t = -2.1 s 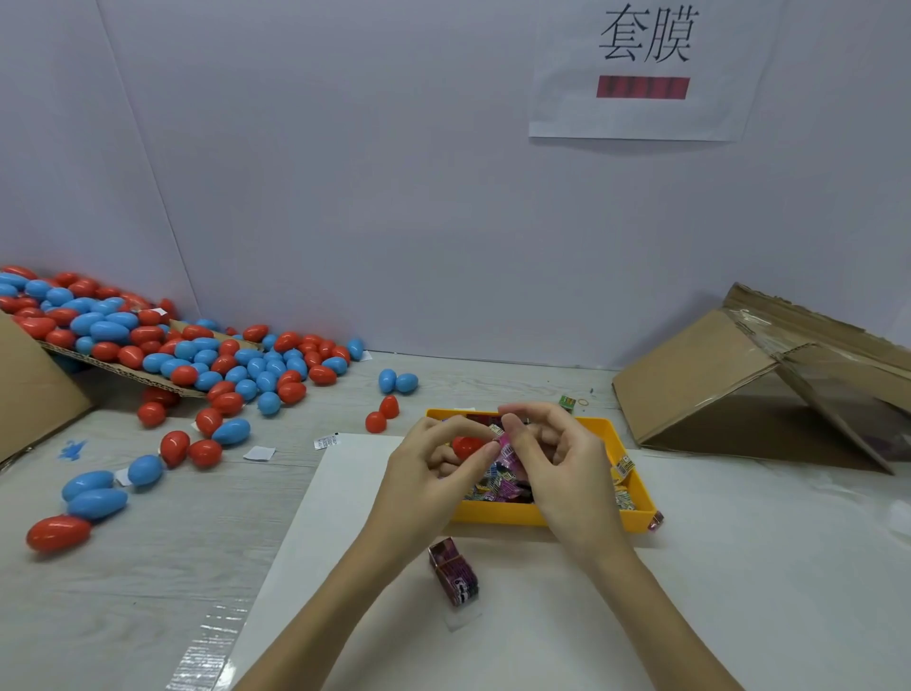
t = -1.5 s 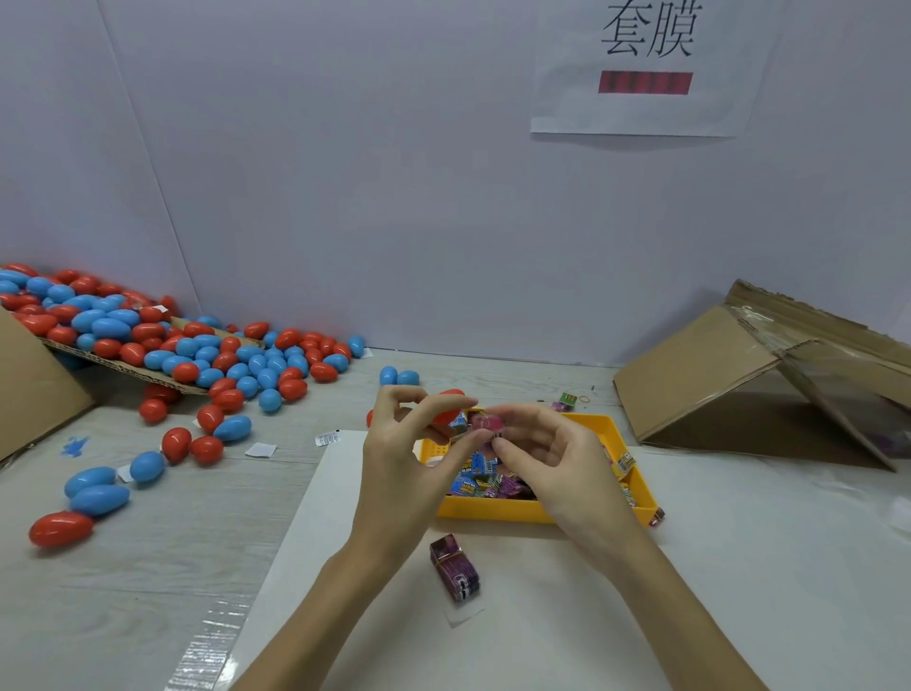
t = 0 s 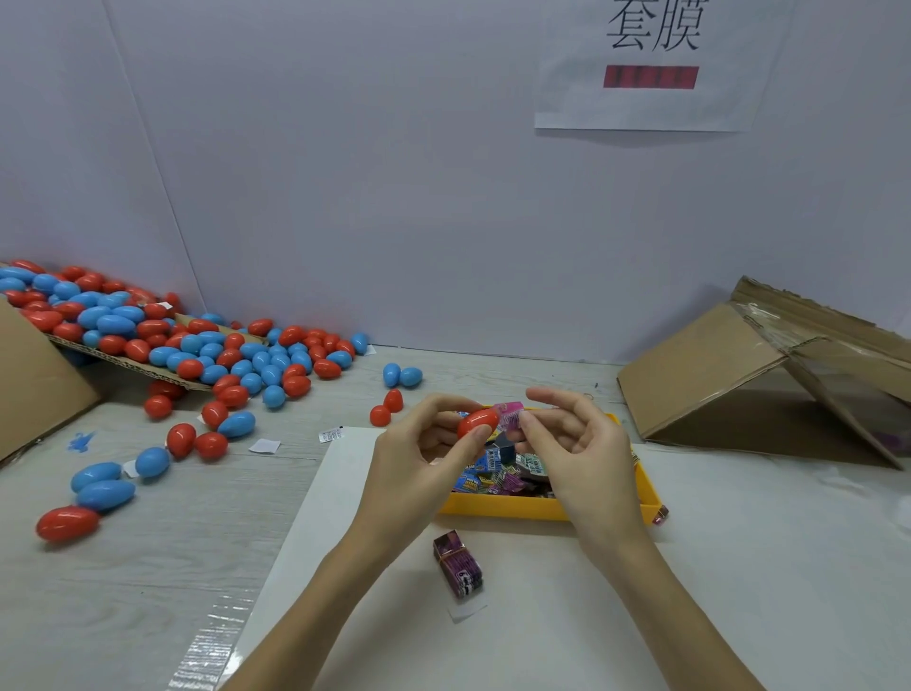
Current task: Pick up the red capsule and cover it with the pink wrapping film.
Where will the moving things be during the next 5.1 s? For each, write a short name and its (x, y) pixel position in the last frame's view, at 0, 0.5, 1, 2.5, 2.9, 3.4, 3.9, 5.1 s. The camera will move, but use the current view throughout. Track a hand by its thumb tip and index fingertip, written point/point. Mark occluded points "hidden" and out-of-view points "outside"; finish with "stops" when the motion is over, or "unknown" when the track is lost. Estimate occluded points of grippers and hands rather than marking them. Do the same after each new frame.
red plastic capsule: (478, 422) (471, 419) (473, 422) (480, 411) (479, 407) (455, 403) (446, 433) (472, 424)
pink wrapping film: (510, 417) (504, 420) (500, 428) (501, 403) (503, 400) (516, 409) (500, 446) (504, 430)
left hand: (485, 428)/(478, 407) (477, 420)/(473, 401) (483, 427)/(480, 402) (485, 427)/(481, 387) (486, 424)/(480, 382) (449, 395)/(453, 367) (485, 418)/(484, 426) (479, 417)/(479, 389)
right hand: (525, 416)/(530, 393) (520, 418)/(521, 394) (507, 427)/(506, 408) (504, 410)/(502, 390) (505, 408)/(503, 388) (517, 407)/(505, 397) (481, 442)/(475, 434) (514, 418)/(514, 418)

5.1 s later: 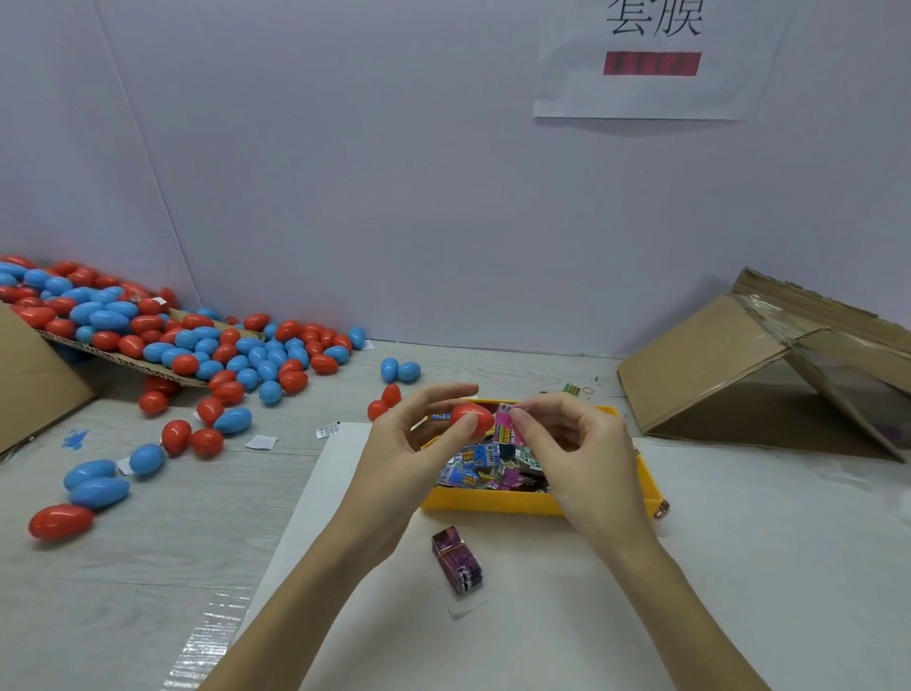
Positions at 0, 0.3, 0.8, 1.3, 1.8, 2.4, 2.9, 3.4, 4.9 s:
red plastic capsule: (471, 419) (469, 416) (470, 417) (478, 421) (481, 408) (481, 414) (484, 407) (487, 426) (878, 330)
pink wrapping film: (504, 425) (505, 427) (508, 425) (502, 430) (500, 408) (501, 412) (497, 420) (489, 420) (878, 328)
left hand: (478, 411)/(478, 383) (472, 409)/(470, 389) (476, 410)/(473, 392) (488, 424)/(486, 394) (479, 418)/(480, 387) (478, 416)/(485, 383) (487, 420)/(485, 371) (478, 410)/(486, 375) (403, 380)/(439, 404)
right hand: (514, 412)/(514, 412) (515, 412)/(506, 413) (522, 408)/(504, 415) (514, 409)/(498, 418) (510, 406)/(507, 389) (508, 408)/(501, 397) (500, 411)/(473, 413) (494, 408)/(456, 422) (706, 324)/(679, 310)

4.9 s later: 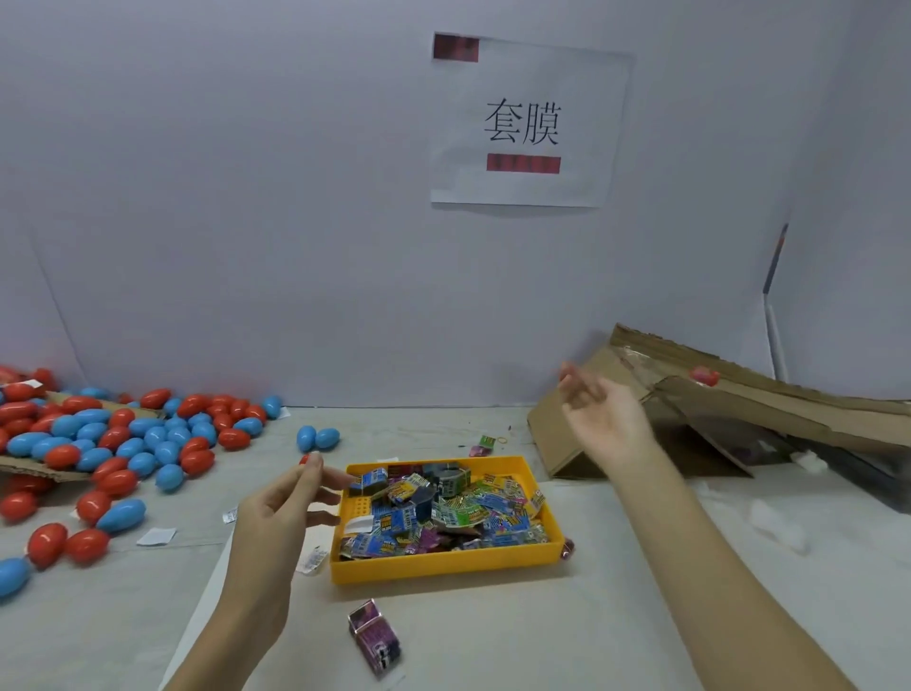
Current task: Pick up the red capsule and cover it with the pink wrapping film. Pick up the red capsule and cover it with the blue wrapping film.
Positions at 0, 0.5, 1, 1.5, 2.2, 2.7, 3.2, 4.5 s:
red plastic capsule: (198, 462) (198, 462) (282, 476) (379, 493) (385, 495) (368, 500) (346, 495) (348, 510)
left hand: (314, 454)/(351, 475) (247, 476)/(239, 454) (223, 468)/(224, 456) (368, 479)/(383, 466) (399, 498)/(394, 482) (365, 480)/(372, 480) (333, 465)/(348, 468) (382, 486)/(402, 471)
right hand: (586, 377)/(564, 366) (459, 453)/(424, 475) (453, 456)/(419, 482) (388, 515)/(392, 445) (388, 512)/(389, 466) (387, 513)/(390, 451) (417, 503)/(419, 506) (419, 471)/(410, 478)

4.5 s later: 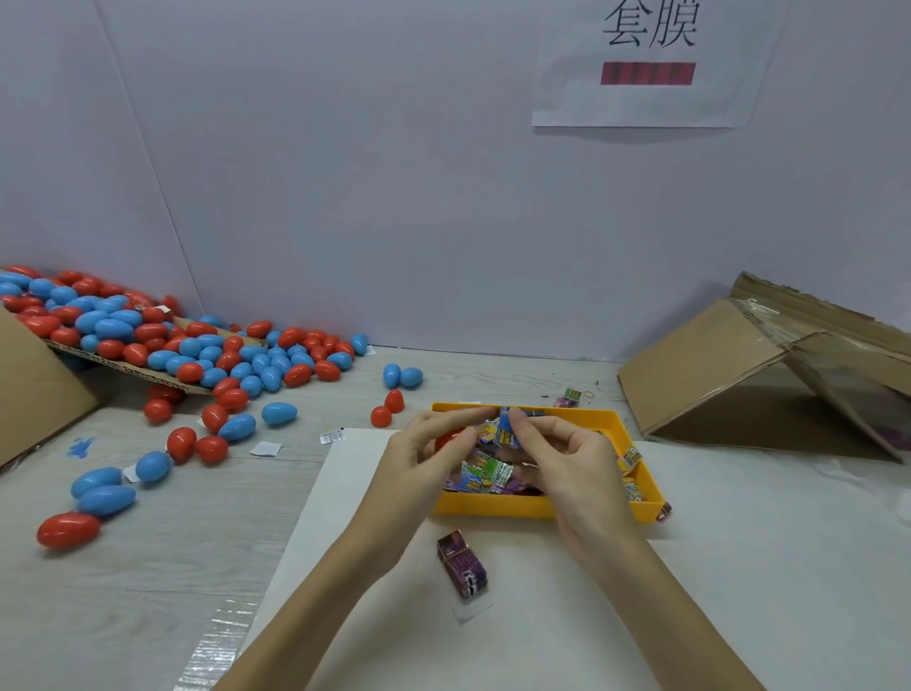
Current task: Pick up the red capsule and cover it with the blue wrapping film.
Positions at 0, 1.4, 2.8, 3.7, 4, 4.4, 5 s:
red plastic capsule: (448, 440) (459, 426) (432, 438) (435, 445) (434, 445) (479, 439) (473, 437)
blue wrapping film: (505, 430) (507, 443) (475, 428) (477, 437) (493, 452) (507, 435) (499, 436)
left hand: (475, 423)/(496, 411) (459, 416)/(458, 406) (470, 434)/(467, 430) (479, 446)/(472, 447) (475, 443)/(474, 442) (484, 448)/(479, 419) (483, 446)/(477, 423)
right hand: (513, 412)/(501, 419) (507, 427)/(506, 432) (531, 398)/(498, 417) (481, 439)/(470, 439) (492, 446)/(484, 446) (512, 416)/(508, 434) (507, 420)/(500, 436)

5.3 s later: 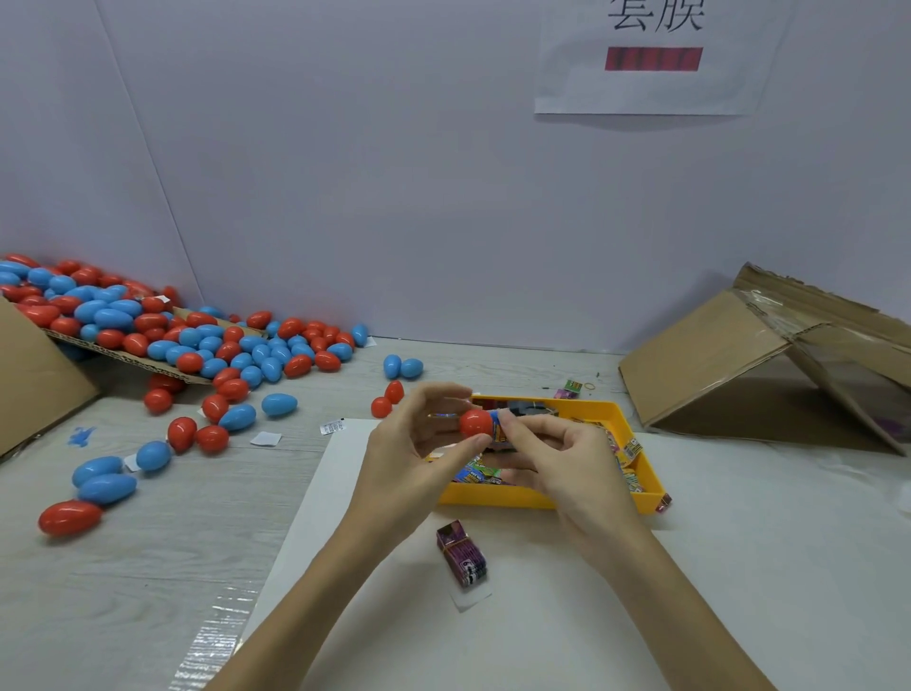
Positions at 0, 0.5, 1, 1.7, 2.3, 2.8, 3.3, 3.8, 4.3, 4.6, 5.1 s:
red plastic capsule: (478, 423) (475, 412) (473, 413) (480, 414) (481, 419) (486, 426) (486, 426) (485, 424) (492, 421) (755, 265) hidden
blue wrapping film: (497, 423) (496, 409) (494, 408) (495, 425) (489, 430) (487, 434) (487, 436) (489, 420) (505, 416) (763, 260) hidden
left hand: (487, 437)/(473, 396) (479, 430)/(471, 395) (478, 425)/(471, 392) (485, 428)/(483, 378) (474, 419)/(489, 387) (475, 419)/(495, 397) (472, 419)/(489, 399) (481, 425)/(489, 395) (483, 428)/(482, 379) (423, 390)/(444, 386) (387, 389)/(405, 398)
right hand: (502, 412)/(494, 418) (504, 409)/(501, 403) (503, 410)/(499, 402) (496, 412)/(476, 417) (485, 419)/(463, 428) (484, 424)/(458, 435) (483, 421)/(452, 432) (493, 411)/(459, 422) (497, 422)/(474, 427) (747, 268)/(736, 247) (580, 365)/(548, 364)

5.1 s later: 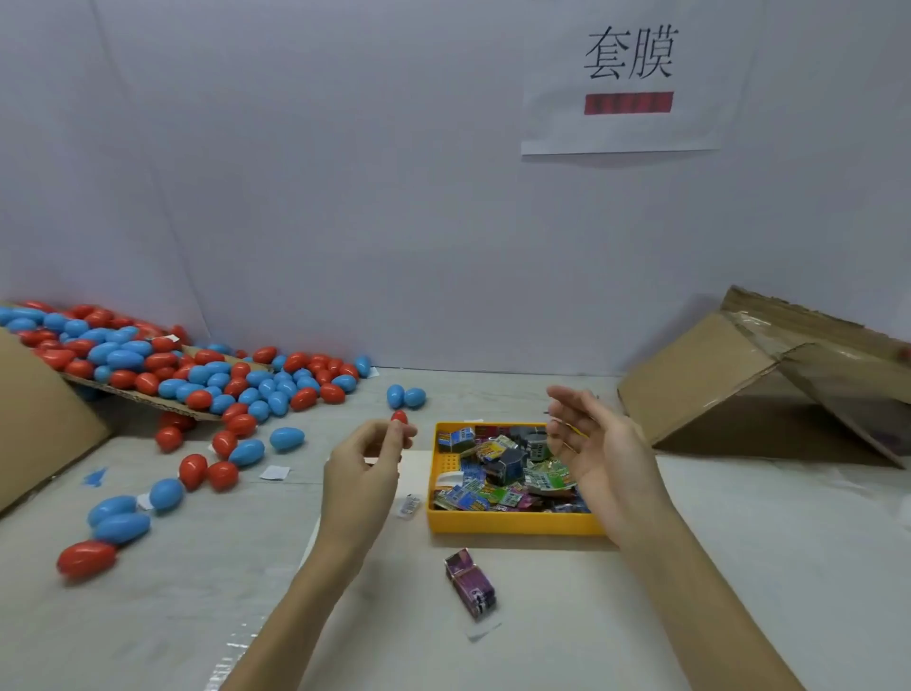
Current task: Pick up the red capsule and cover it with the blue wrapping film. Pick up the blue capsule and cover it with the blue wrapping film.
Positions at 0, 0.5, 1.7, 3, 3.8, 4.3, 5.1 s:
blue plastic capsule: (259, 410) hidden (486, 447) (472, 461) (454, 447) (436, 446) (439, 467)
left hand: (393, 420)/(411, 428) (320, 405)/(304, 385) (486, 466)/(478, 412) (474, 446)/(471, 430) (458, 441)/(467, 410) (426, 421)/(448, 423) (471, 447)/(476, 454)
right hand: (578, 391)/(547, 391) (533, 420)/(501, 441) (489, 447)/(467, 435) (463, 474)/(469, 430) (490, 449)/(470, 464) (470, 488)/(463, 481) (487, 449)/(483, 452)

